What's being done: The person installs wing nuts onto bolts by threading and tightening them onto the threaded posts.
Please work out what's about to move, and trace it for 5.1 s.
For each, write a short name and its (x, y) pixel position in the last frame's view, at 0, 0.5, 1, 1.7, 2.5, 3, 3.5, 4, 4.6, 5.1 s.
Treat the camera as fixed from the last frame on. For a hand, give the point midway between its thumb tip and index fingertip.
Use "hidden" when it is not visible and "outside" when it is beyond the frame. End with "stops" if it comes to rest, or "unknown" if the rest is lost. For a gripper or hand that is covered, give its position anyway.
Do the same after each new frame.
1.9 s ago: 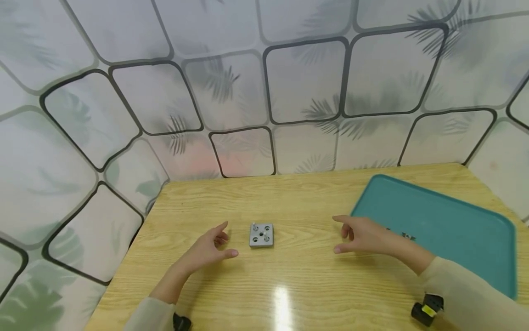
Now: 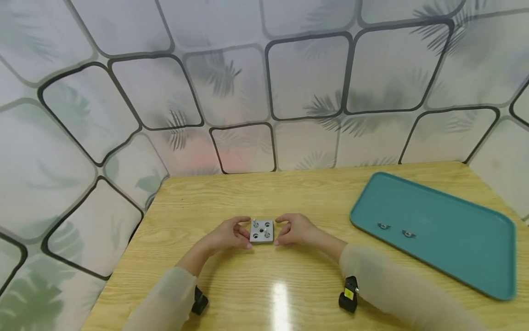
square metal block with threaded posts: (262, 232) (262, 232) (264, 232) (271, 233) (278, 233) (286, 234) (294, 234) (302, 236) (316, 239) (320, 243)
left hand: (251, 232) (254, 234) (256, 234) (263, 234) (269, 235) (277, 236) (286, 236) (294, 238) (306, 242) (310, 245)
right hand: (275, 232) (271, 230) (272, 231) (281, 232) (288, 233) (295, 234) (304, 234) (312, 235) (325, 239) (329, 243)

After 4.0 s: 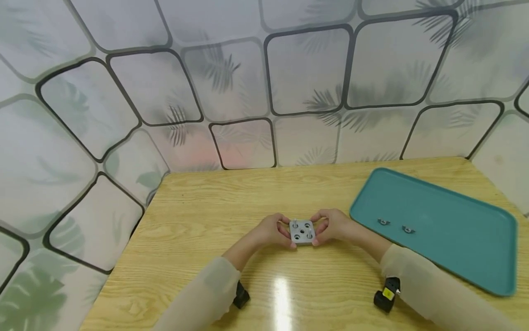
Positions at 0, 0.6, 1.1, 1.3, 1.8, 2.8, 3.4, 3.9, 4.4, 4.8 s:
square metal block with threaded posts: (302, 232) (316, 235) (320, 239) stops
left hand: (293, 234) (306, 238) (310, 241) stops
right hand: (312, 231) (325, 235) (329, 239) (329, 241) (329, 241) (340, 235) (363, 230) (386, 222) (408, 227) (410, 231)

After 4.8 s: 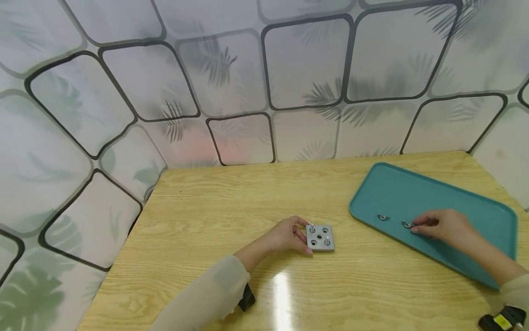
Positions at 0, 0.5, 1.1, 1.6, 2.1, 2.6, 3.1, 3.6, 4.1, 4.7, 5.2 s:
metal wing nut: (407, 224) (407, 225) (398, 217) (380, 212) (362, 211) (340, 214) (319, 219) (312, 224) stops
right hand: (410, 227) (408, 227) (400, 217) (382, 212) (364, 212) (343, 212) (322, 218) (315, 222) stops

